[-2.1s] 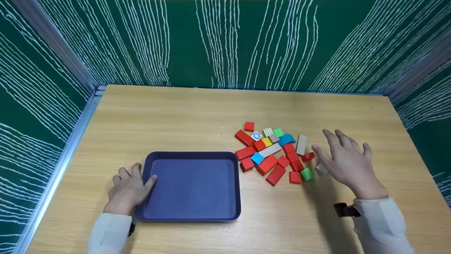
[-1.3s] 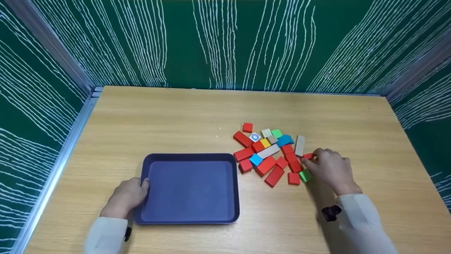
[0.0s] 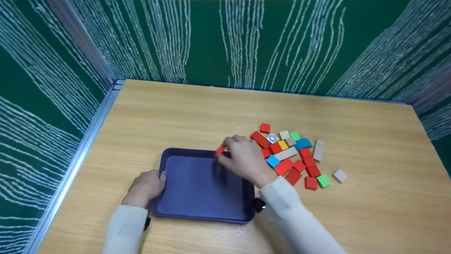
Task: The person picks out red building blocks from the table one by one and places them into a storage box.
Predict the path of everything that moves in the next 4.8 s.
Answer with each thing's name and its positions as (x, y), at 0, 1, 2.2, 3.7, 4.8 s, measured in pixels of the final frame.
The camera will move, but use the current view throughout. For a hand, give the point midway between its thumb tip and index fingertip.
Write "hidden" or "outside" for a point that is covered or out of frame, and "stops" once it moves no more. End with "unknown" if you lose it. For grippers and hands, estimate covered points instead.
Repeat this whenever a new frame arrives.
small red block: (221, 149) (173, 164) stops
red cube block: (275, 148) (275, 148) hidden (213, 151) (189, 165)
right hand: (230, 151) (184, 162) (277, 140) (220, 148) (196, 160)

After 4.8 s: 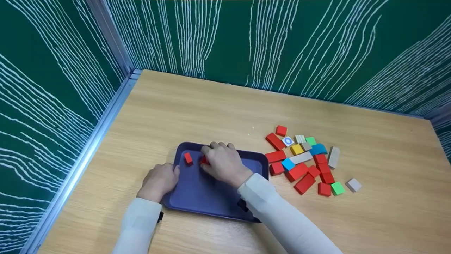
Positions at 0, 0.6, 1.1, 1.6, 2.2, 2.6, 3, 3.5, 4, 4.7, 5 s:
red cube block: (276, 169) (276, 169) (276, 169) (277, 168) (274, 155) (249, 155) (226, 162) (227, 166) stops
right hand: (213, 157) (255, 150) (288, 158) (285, 168) (281, 154) (258, 153) (236, 160) (237, 164) (262, 158) (307, 165) (302, 170)

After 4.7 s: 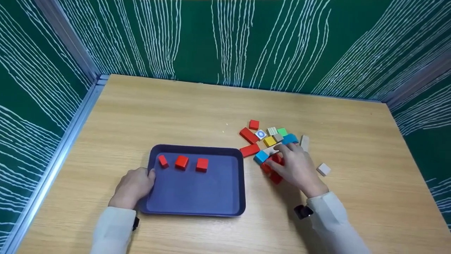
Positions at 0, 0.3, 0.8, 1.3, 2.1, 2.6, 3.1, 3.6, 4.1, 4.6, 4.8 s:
long red rectangular block: (271, 164) (271, 163) (272, 161) (242, 157) (225, 167) stops
red cube block: (299, 165) (299, 165) (299, 165) (299, 165) (299, 165) (299, 165) (300, 166) (301, 166) (301, 165) (259, 165) (242, 169)
right hand: (279, 155) (275, 160) (277, 157) (247, 154) (230, 163) (238, 157) (296, 154) (308, 162) (310, 161) (265, 162) (249, 165)

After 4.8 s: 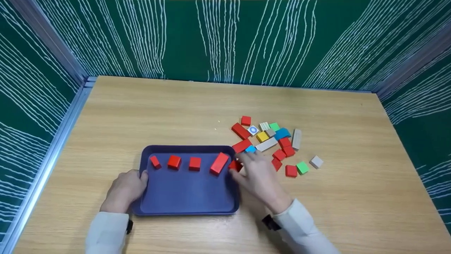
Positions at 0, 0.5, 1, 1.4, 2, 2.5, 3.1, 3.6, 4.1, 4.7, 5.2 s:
red cube block: (235, 166) (225, 180) stops
long red rectangular block: (276, 164) (276, 164) (276, 164) (274, 166) (272, 168) (272, 168) (251, 166) (213, 179) (206, 190) stops
right hand: (242, 161) (232, 177) (233, 176) (258, 167) (281, 166) (280, 167) (259, 168) (222, 180) (215, 190) (222, 183) (268, 161)

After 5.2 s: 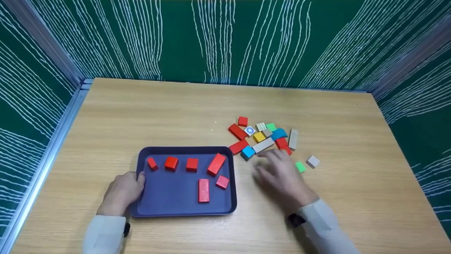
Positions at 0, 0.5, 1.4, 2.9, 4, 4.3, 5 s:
red cube block: (276, 155) (276, 155) (265, 158) (216, 195) stops
right hand: (265, 161) (284, 152) (269, 157) (221, 194) (292, 165) stops

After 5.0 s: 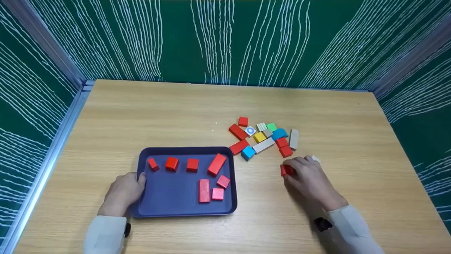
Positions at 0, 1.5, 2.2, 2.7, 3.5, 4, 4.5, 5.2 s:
red cube block: (287, 170) (190, 200) stops
red cube block: (285, 152) (285, 152) (285, 152) (285, 151) (285, 151) (285, 151) (271, 148) (204, 163)
right hand: (293, 169) (196, 199) (207, 184) (265, 150) (295, 149) (296, 149) (281, 147) (214, 162)

